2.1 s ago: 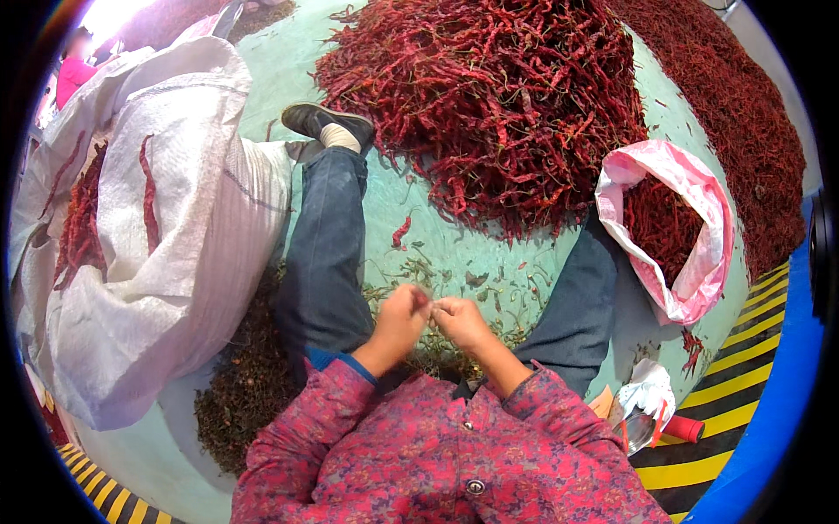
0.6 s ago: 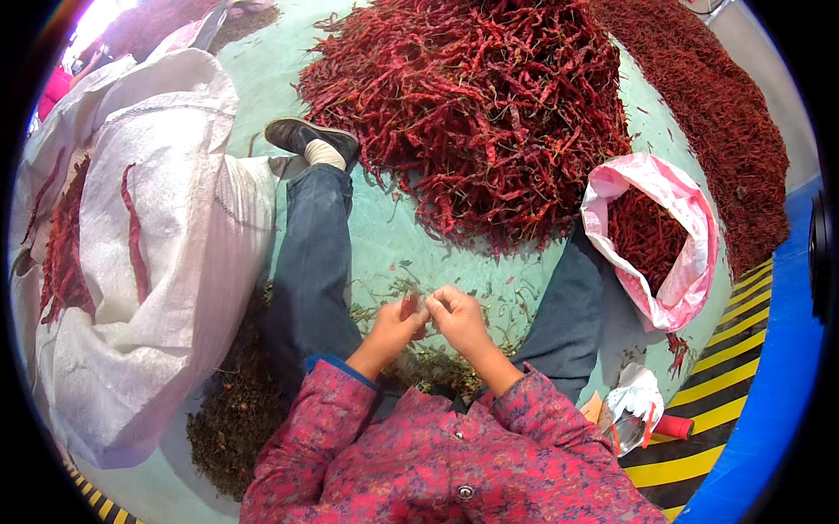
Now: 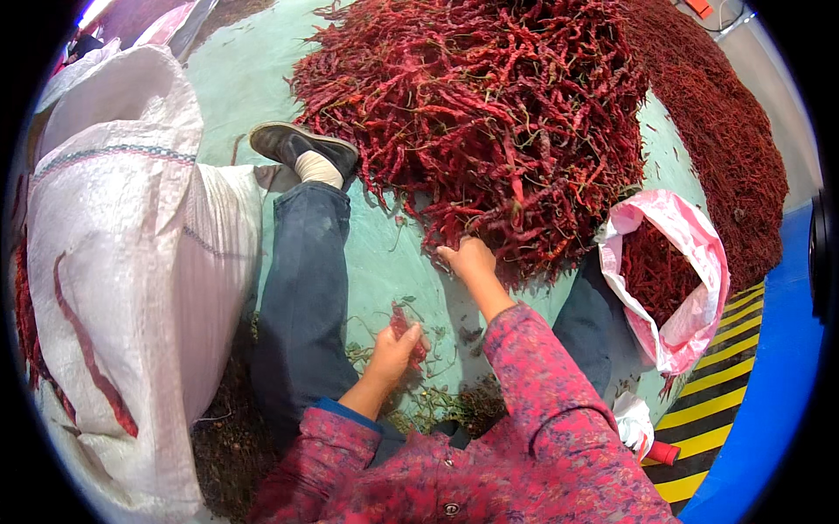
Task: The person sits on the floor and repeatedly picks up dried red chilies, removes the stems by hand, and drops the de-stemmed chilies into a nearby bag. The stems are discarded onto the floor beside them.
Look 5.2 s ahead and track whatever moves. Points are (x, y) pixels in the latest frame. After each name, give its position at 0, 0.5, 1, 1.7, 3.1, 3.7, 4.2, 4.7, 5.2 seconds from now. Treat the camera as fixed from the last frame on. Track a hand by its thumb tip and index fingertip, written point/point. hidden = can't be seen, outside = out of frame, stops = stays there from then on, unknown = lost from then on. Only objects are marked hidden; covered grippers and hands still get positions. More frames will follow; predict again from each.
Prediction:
bunch of dried red chilies: (409, 338) (401, 323) (430, 353) (427, 359) (410, 340) (420, 360) (392, 329) (415, 339) (428, 371)
tangled clump of dried red chilies: (452, 236) (445, 303) (447, 300) (447, 300) (447, 300) (447, 300) hidden hidden hidden
long dried red chili: hidden hidden hidden hidden hidden hidden (455, 330) (446, 359) hidden
left hand: (418, 327)/(422, 336) (424, 327)/(419, 329) (443, 351)/(448, 348) (443, 350)/(450, 362) (429, 341)/(424, 341) (431, 355)/(426, 356) (414, 326)/(413, 328) (436, 342)/(436, 343) (448, 371)/(444, 375)
right hand: (445, 249)/(465, 245) (463, 346)/(470, 351) (479, 346)/(467, 342) (464, 340)/(455, 348) (452, 346)/(450, 346) (452, 344)/(450, 340) (458, 308)/(454, 310) (455, 337)/(450, 332) (457, 357)/(459, 357)

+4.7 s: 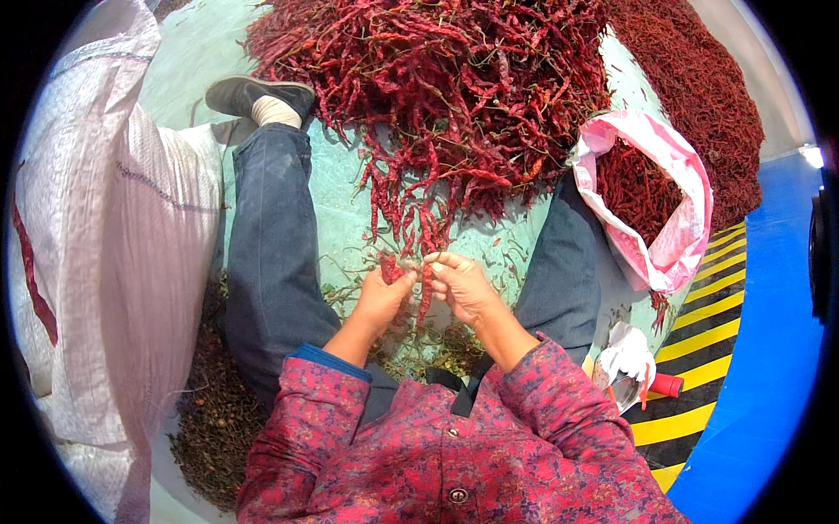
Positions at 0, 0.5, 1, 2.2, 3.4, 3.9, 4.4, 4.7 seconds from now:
bunch of dried red chilies: (391, 272) (409, 307) (401, 286) (394, 272) (395, 275) (405, 294) (417, 316) (383, 283)
left hand: (413, 273)/(413, 275) (431, 304)/(426, 310) (425, 290)/(426, 285) (416, 279)/(411, 280) (418, 280)/(414, 285) (427, 296)/(424, 294) (436, 308)/(428, 310) (395, 267)/(390, 266)
right hand: (433, 265)/(427, 261) (439, 290)/(440, 289) (435, 301)/(431, 299) (493, 260)/(488, 274) (437, 302)/(441, 307) (432, 297)/(433, 298) (444, 277)/(443, 288) (401, 286)/(416, 283)

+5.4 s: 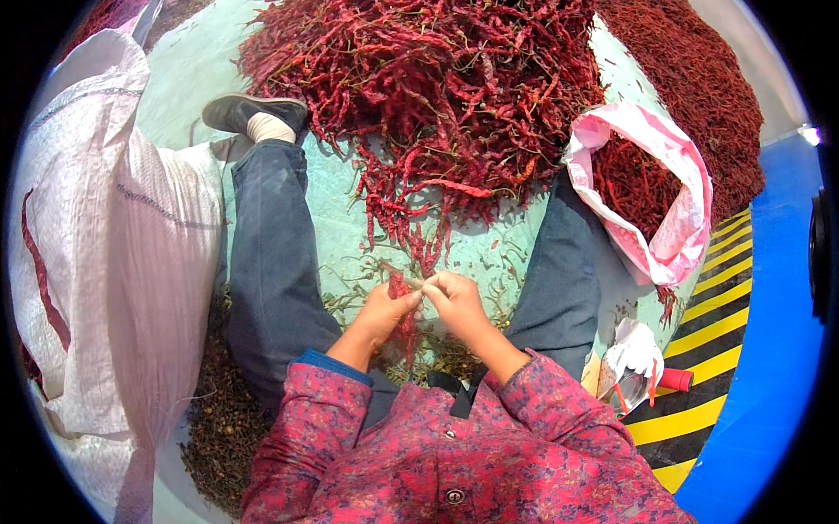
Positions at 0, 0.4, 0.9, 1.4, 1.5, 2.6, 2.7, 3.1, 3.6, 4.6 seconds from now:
bunch of dried red chilies: (402, 304) (410, 330) (391, 303) (407, 301) (411, 302) (399, 295) (398, 295) (405, 301) stops
dried red chili: hidden hidden hidden hidden hidden (433, 277) (432, 291) (415, 311) hidden hidden
left hand: (420, 295)/(420, 292) (427, 318)/(422, 322) (407, 286)/(404, 283) (423, 304)/(415, 306) (427, 307)/(416, 310) (413, 285)/(409, 281) (413, 282)/(412, 277) (419, 292)/(418, 281) (424, 300)/(415, 302) (415, 287)/(415, 286)
right hand: (426, 288)/(428, 286) (434, 306)/(439, 316) (428, 294)/(438, 292) (424, 290)/(426, 296) (428, 290)/(429, 299) (431, 247)/(435, 255) (432, 258)/(432, 264) (421, 274)/(419, 275) (424, 270)/(425, 284) (422, 314)/(429, 315)

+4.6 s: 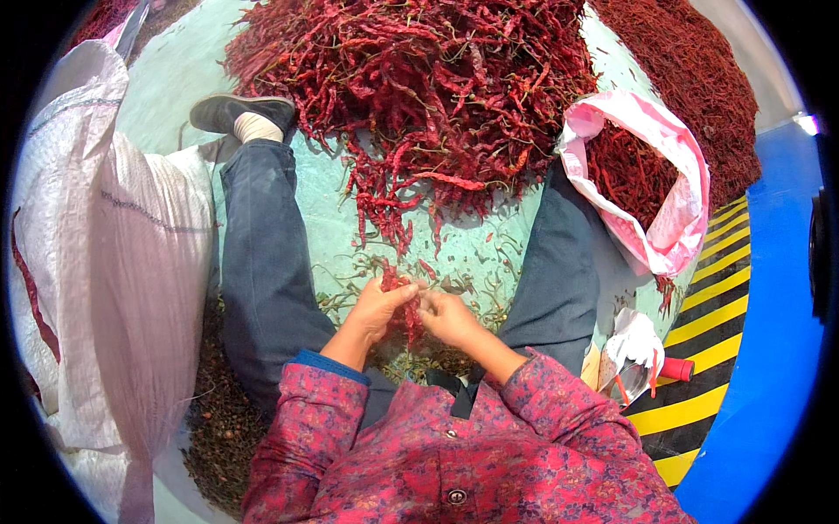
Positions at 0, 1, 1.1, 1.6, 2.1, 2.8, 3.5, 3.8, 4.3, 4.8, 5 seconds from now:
bunch of dried red chilies: (402, 301) (376, 283) (374, 283) (395, 304) (400, 321) (383, 297) (390, 301) (391, 303) (394, 300) stops
curved dried red chili: hidden hidden hidden hidden hidden hidden hidden hidden hidden (362, 251) (344, 266)
left hand: (411, 283)/(410, 281) (370, 259)/(370, 257) (367, 259)/(367, 256) (410, 299)/(408, 295) (414, 312)/(414, 316) (394, 270)/(389, 269) (399, 273)/(396, 272) (400, 272)/(397, 272) (399, 274)/(400, 271) (403, 279)/(406, 270) (406, 284)/(409, 274)
right hand: (418, 310)/(426, 311) (408, 307)/(408, 312) (405, 309)/(406, 314) (432, 305)/(436, 302) (439, 318)/(447, 330) (417, 256)/(424, 255) (440, 269)/(438, 277) (581, 196)/(577, 200) (418, 269)/(426, 274) (434, 289)/(435, 289) (427, 275)/(425, 269)

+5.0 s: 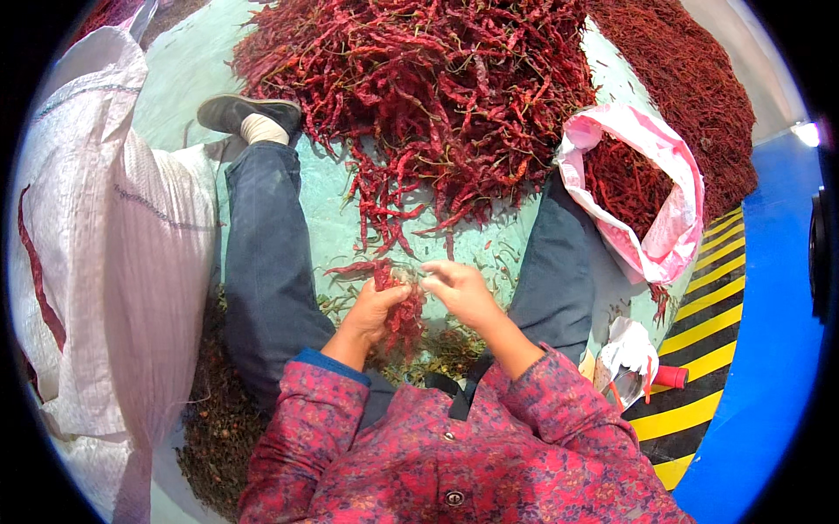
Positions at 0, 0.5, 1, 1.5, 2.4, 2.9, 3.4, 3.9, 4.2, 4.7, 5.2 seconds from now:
bunch of dried red chilies: (399, 305) (393, 312) (401, 305) (405, 309) (392, 303) (363, 297) (379, 282) (399, 298) (394, 304) (383, 305) (394, 338)
left hand: (407, 288)/(410, 279) (406, 289)/(403, 282) (421, 301)/(418, 289) (415, 311)/(416, 307) (383, 272)/(386, 268) (358, 271)/(355, 269) (391, 282)/(388, 272) (402, 305)/(396, 297) (402, 309)/(400, 304) (397, 303)/(396, 297) (415, 330)/(415, 330)
right hand: (427, 280)/(426, 274) (412, 285)/(418, 284) (422, 290)/(424, 294) (428, 281)/(427, 288) (432, 313)/(432, 305) (419, 269)/(423, 258) (395, 278)/(401, 271) (422, 299)/(422, 296) (423, 299)/(424, 298) (417, 298)/(423, 296) (431, 317)/(427, 328)

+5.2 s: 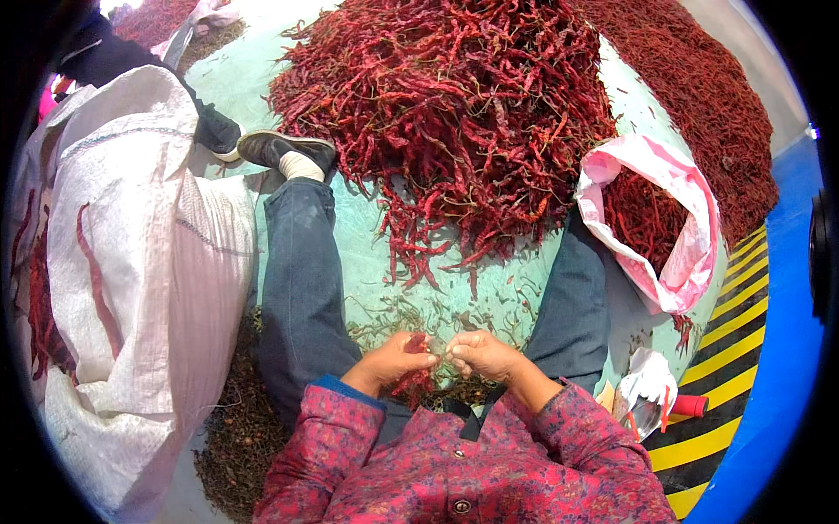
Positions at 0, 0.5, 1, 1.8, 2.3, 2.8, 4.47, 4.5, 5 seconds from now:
bunch of dried red chilies: (414, 364) (409, 348) (414, 334) (430, 331) (442, 366) (406, 355) (410, 354) (409, 355) (414, 340)
left hand: (434, 358)/(435, 358) (425, 328)/(423, 326) (427, 332)/(423, 330) (433, 333)/(430, 321) (449, 375)/(448, 369) (418, 335)/(417, 330) (426, 342)/(422, 338) (428, 341)/(425, 340) (423, 317)/(425, 314)
right hand: (450, 346)/(446, 356) (446, 313)/(450, 324) (441, 326)/(439, 334) (447, 330)/(451, 326) (458, 330)/(454, 327) (406, 306)/(412, 305) (438, 339)/(439, 336) (439, 338)/(440, 338) (441, 245)/(446, 232)

